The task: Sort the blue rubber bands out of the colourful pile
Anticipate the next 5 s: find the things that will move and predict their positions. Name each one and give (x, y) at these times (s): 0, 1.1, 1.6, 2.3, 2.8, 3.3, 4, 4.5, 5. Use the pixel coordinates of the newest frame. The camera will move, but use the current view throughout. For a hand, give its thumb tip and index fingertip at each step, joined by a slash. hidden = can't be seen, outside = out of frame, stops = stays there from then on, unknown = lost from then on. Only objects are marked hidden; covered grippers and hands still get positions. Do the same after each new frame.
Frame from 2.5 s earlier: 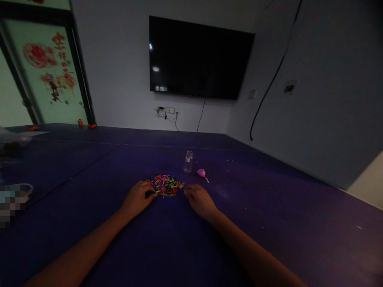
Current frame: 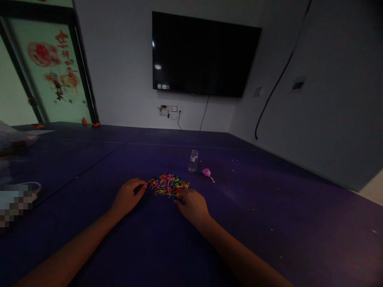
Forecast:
blue rubber band: hidden hidden (162, 207) (149, 210) hidden hidden hidden hidden hidden
left hand: (146, 186)/(148, 188) (149, 189)/(149, 193) (163, 208)/(159, 211) (150, 215)/(148, 211) (150, 207)/(148, 207) (151, 199)/(151, 201) (151, 194)/(153, 194) (151, 197)/(152, 197) (151, 197)/(152, 198)
right hand: (177, 202)/(178, 202) (178, 198)/(177, 200) (166, 206)/(164, 208) (185, 191)/(185, 194) (190, 190)/(187, 191) stops

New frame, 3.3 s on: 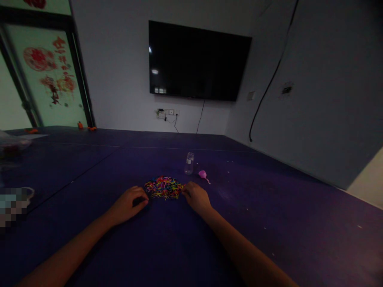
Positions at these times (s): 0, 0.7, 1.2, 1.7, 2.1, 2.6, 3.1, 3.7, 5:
left hand: (148, 201)/(148, 204) (147, 197)/(149, 197) (147, 199)/(149, 200) (148, 199)/(149, 201) (148, 199)/(150, 201) (154, 203)/(155, 193) (161, 211)/(160, 213) (149, 206)/(144, 209) (152, 212)/(150, 216)
right hand: (184, 193)/(182, 193) (185, 190)/(183, 192) (186, 193)/(183, 193) (186, 192)/(184, 193) (186, 190)/(184, 192) (174, 195)/(171, 198) (162, 207)/(159, 210) (170, 204)/(164, 206) (164, 220)/(154, 218)

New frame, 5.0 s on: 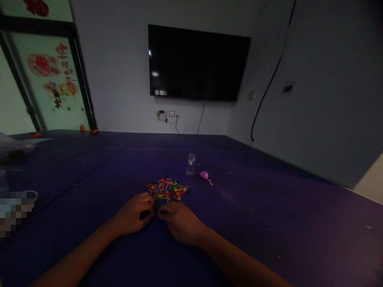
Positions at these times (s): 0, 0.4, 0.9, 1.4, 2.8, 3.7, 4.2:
left hand: (154, 214)/(152, 218) (144, 206)/(144, 209) (148, 215)/(145, 211) (150, 206)/(148, 207) stops
right hand: (167, 222)/(156, 221) (171, 217)/(161, 215) (181, 206)/(171, 204) (196, 191)/(187, 186) (192, 193)/(184, 192) (192, 196)/(182, 194) (189, 193)/(181, 185)

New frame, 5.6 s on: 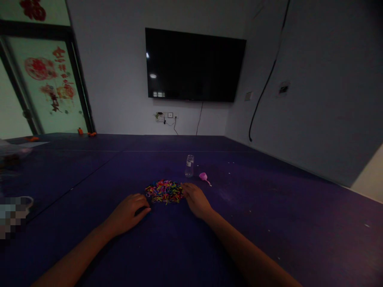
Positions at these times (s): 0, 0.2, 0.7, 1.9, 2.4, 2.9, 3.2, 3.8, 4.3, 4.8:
blue rubber band: hidden hidden hidden (144, 205) (144, 210) (144, 213) (144, 215) hidden hidden hidden
left hand: (150, 209)/(149, 212) (150, 209)/(149, 212) (150, 209)/(155, 201) (142, 202)/(143, 207) (140, 209)/(145, 211) (140, 205)/(139, 211) (145, 199)/(142, 207) (158, 193)/(159, 194) (146, 184)/(149, 193) (144, 183)/(149, 193)
right hand: (184, 192)/(179, 186) (184, 192)/(178, 186) (180, 197)/(172, 194) (173, 212)/(164, 205) (173, 210)/(165, 207) (177, 204)/(171, 202) (177, 204)/(171, 202) (176, 200)/(169, 195) (168, 203)/(165, 198) (168, 205)/(165, 198)

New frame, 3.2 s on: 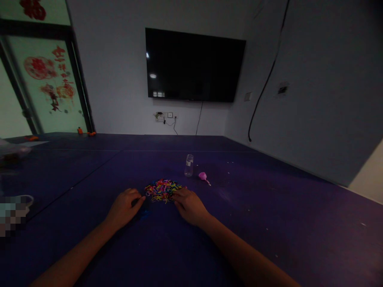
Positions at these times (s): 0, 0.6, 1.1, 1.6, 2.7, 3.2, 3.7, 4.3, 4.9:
left hand: (145, 198)/(142, 206) (158, 192)/(159, 194) (146, 183)/(149, 192) (143, 182)/(149, 192) (152, 200)/(156, 202) (134, 207)/(137, 209) (147, 192)/(149, 196) (151, 195)/(157, 195) (151, 194)/(158, 195)
right hand: (177, 203)/(170, 201) (175, 199)/(169, 194) (168, 202)/(165, 197) (168, 204)/(164, 197) (162, 219)/(155, 204) (166, 212)/(160, 201) (168, 206)/(163, 200) stops

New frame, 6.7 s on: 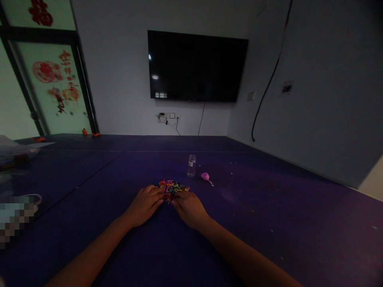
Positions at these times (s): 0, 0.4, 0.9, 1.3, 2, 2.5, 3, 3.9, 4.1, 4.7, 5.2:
blue rubber band: hidden hidden hidden (156, 192) (151, 206) (148, 213) hidden hidden hidden hidden hidden
left hand: (163, 201)/(168, 196) (165, 200)/(170, 194) (160, 192)/(164, 191) (155, 190)/(159, 194) (149, 206)/(150, 207) (157, 192)/(148, 205) (162, 199)/(166, 197) (163, 197)/(167, 195) stops
right hand: (172, 202)/(172, 205) (172, 202)/(171, 205) (174, 201)/(174, 204) (173, 201)/(173, 205) (173, 201)/(173, 205) (176, 196)/(176, 201) stops

